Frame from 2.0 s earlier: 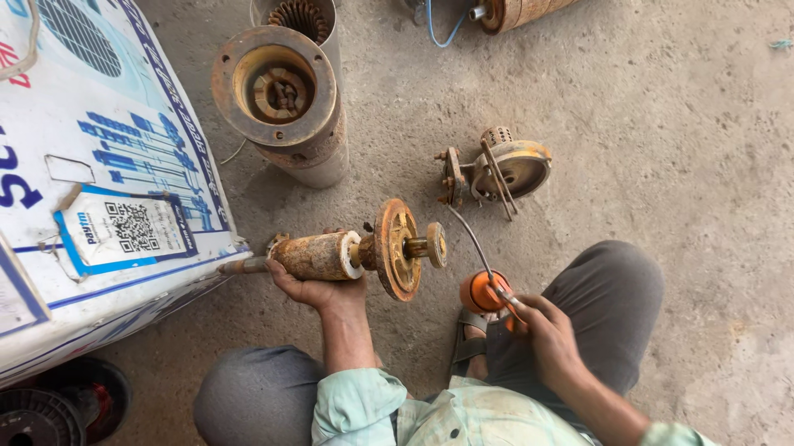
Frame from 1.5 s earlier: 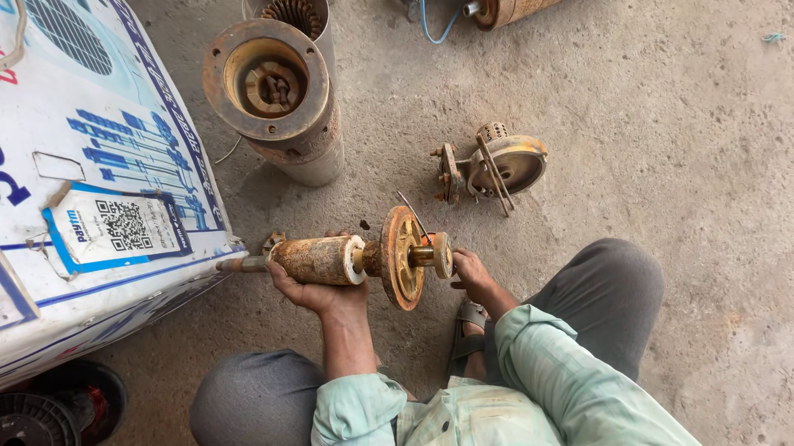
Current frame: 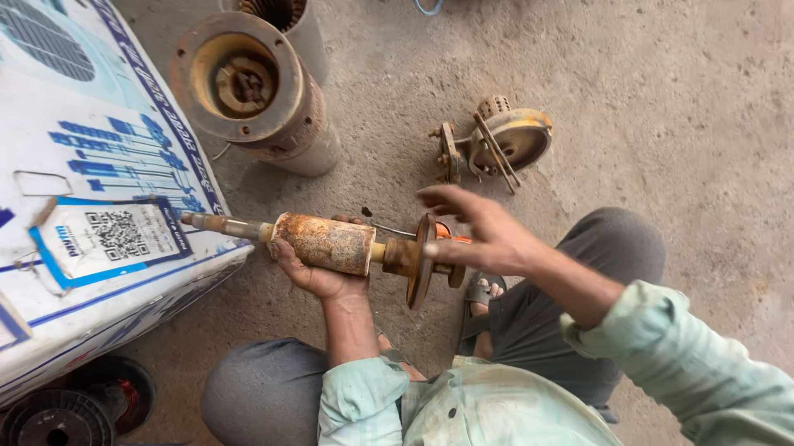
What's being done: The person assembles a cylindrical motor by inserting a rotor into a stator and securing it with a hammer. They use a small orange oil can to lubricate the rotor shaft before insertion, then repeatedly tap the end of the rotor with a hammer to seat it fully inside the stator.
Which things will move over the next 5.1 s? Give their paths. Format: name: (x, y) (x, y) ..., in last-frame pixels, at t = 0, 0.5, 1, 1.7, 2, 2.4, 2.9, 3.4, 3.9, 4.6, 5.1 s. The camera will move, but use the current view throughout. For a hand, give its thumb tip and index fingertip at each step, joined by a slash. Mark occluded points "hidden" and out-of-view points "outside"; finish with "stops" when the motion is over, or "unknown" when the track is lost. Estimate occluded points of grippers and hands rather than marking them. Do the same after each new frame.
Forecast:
rusty rotor shaft with end plate: (329, 244) (334, 248) (335, 245) (343, 248) (340, 246) (356, 247) (348, 246) (359, 245) (353, 246) (351, 255) (350, 261)
left hand: (276, 244)/(303, 216) (281, 245)/(308, 218) (284, 238)/(308, 211) (293, 240)/(318, 218) (290, 239)/(311, 218) (306, 236)/(330, 213) (304, 236)/(318, 216) (311, 235)/(326, 217) (308, 236)/(325, 214) (353, 242)/(332, 223) (353, 219)/(326, 202)
right hand: (437, 248)/(432, 194) (436, 316)/(424, 268) (484, 210)/(476, 196) (444, 266)/(434, 234) (435, 324)/(433, 265) (453, 246)/(442, 249) (446, 316)/(450, 255) (444, 315)/(450, 248) (455, 249)/(428, 246) (437, 214)/(451, 207) (438, 238)/(441, 218)

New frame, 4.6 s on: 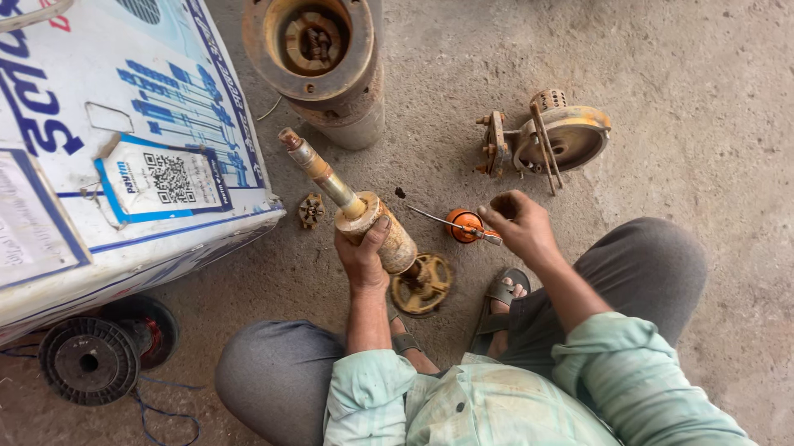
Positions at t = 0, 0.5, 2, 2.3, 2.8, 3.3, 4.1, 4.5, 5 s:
orange oil can: (465, 225) (465, 226) outside hidden hidden outside hidden hidden hidden
left hand: (386, 223)/(368, 200) (394, 199)/(368, 179) unknown
right hand: (474, 208)/(488, 203) (470, 232)/(476, 213) unknown

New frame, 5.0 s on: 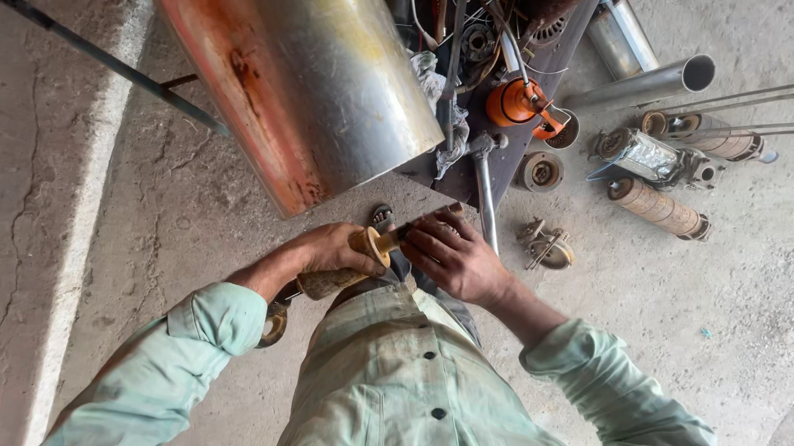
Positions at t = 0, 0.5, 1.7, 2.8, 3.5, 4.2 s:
rusty rotor shaft with end plate: (337, 275) (350, 272) (349, 293) (344, 306) (348, 306) (330, 310)
left hand: (387, 279)/(384, 255) (408, 287)/(391, 242) (403, 305)/(391, 277) (394, 321)/(385, 282) (382, 326)/(376, 287) (368, 331)/(364, 294)
right hand: (401, 255)/(391, 240) (418, 250)/(415, 236) (429, 265)/(418, 259) (422, 282)/(415, 257) (444, 296)/(438, 289) (424, 291)/(418, 273)

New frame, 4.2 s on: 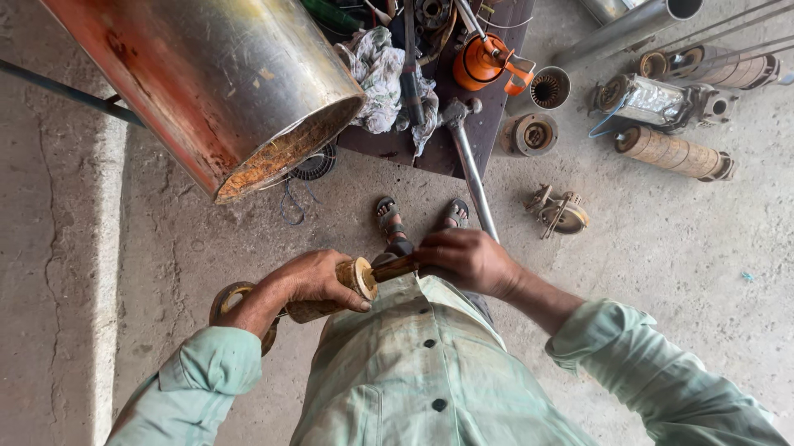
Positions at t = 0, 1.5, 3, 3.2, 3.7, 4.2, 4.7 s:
rusty rotor shaft with end plate: (325, 299) (263, 320) outside outside outside outside outside
crumpled white rag: (377, 79) (450, 49) (371, 268) (426, 114) (403, 73) stops
ball-peen hammer with metal handle: (464, 149) (464, 149) (464, 149) (464, 149) (454, 158) (538, 349) (426, 377)
left hand: (367, 315)/(363, 281) (276, 301)/(258, 282) outside outside outside outside outside
right hand: (411, 265)/(403, 248) (454, 40)/(442, 15) (418, 281)/(402, 256) (390, 107)/(407, 34) (427, 189)/(436, 199) (525, 341)/(491, 317) outside/(414, 411)

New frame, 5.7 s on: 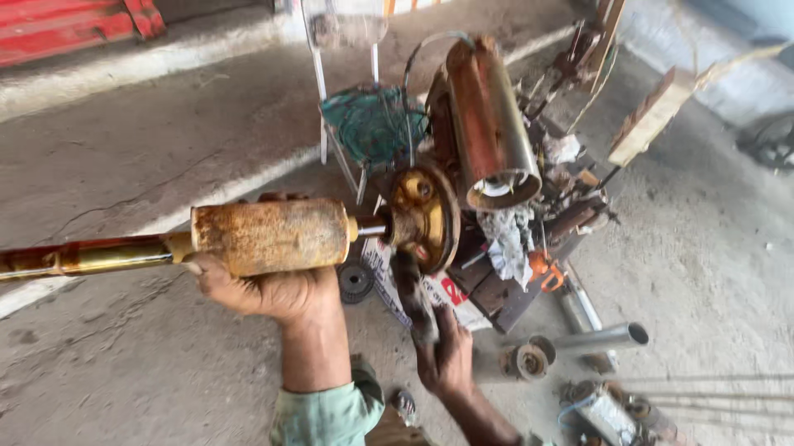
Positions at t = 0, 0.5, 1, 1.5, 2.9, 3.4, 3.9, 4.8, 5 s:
rusty rotor shaft with end plate: (272, 237) (243, 295) (256, 327) (242, 343) (233, 270) (238, 260) (223, 266) (230, 271) (244, 275)
ball-peen hammer with metal handle: (418, 310) (506, 318) (492, 291) (511, 275) (451, 236) (453, 271) (468, 278) (425, 278) (487, 276)
left hand: (202, 269)/(232, 213) (159, 406)/(210, 249) (165, 365)/(207, 288) (157, 411)/(197, 309) (171, 327)/(194, 234) (189, 317)/(193, 231) (193, 314)/(180, 243) (183, 325)/(178, 243) (226, 353)/(201, 254)
right hand: (424, 329)/(426, 311) (496, 331)/(467, 334) (497, 300)/(468, 323) (485, 294)/(455, 299) (406, 259)/(418, 225) (458, 295)/(428, 305) (475, 296)/(422, 292) (422, 296)/(404, 306) (482, 307)/(441, 298)

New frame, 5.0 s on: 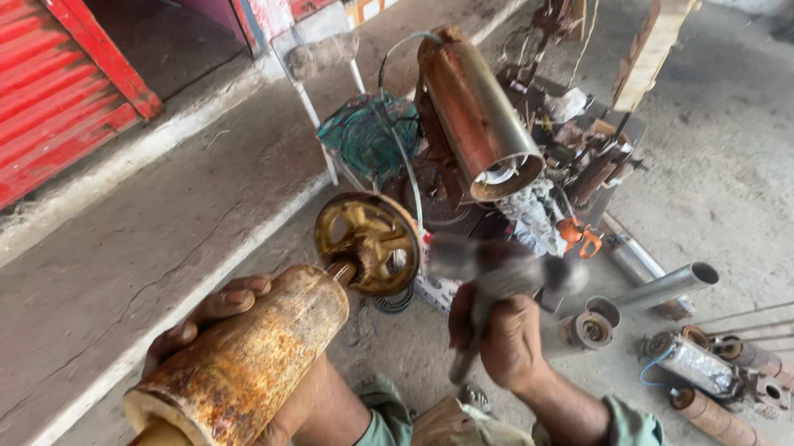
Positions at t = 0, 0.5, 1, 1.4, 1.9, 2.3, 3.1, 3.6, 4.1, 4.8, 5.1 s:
rusty rotor shaft with end plate: (246, 354) (247, 347) (247, 349) (248, 352) (245, 351) (256, 354) (261, 347) (267, 348) (260, 349) (279, 349) (287, 344)
ball-peen hammer with metal handle: (493, 287) (438, 294) (468, 297) (475, 311) (474, 281) (448, 291) (464, 288) (490, 298) (474, 260) (511, 267) (510, 260)
left hand: (242, 441)/(202, 343) (195, 404)/(194, 329) (210, 424)/(185, 333) (209, 424)/(197, 340) (176, 414)/(198, 340) (205, 407)/(201, 326) (184, 404)/(210, 336) (216, 432)/(211, 338) (189, 400)/(209, 331) (237, 419)/(228, 333) (231, 388)/(241, 319)
right hand: (502, 312)/(461, 309) (451, 308)/(437, 322) (490, 313)/(442, 317) (496, 321)/(446, 319) (468, 309)/(448, 318) (473, 294)/(453, 318) (487, 282)/(462, 308) (498, 306)/(465, 325) (475, 271)/(456, 296) (512, 264)/(481, 291) (507, 250)/(487, 281)

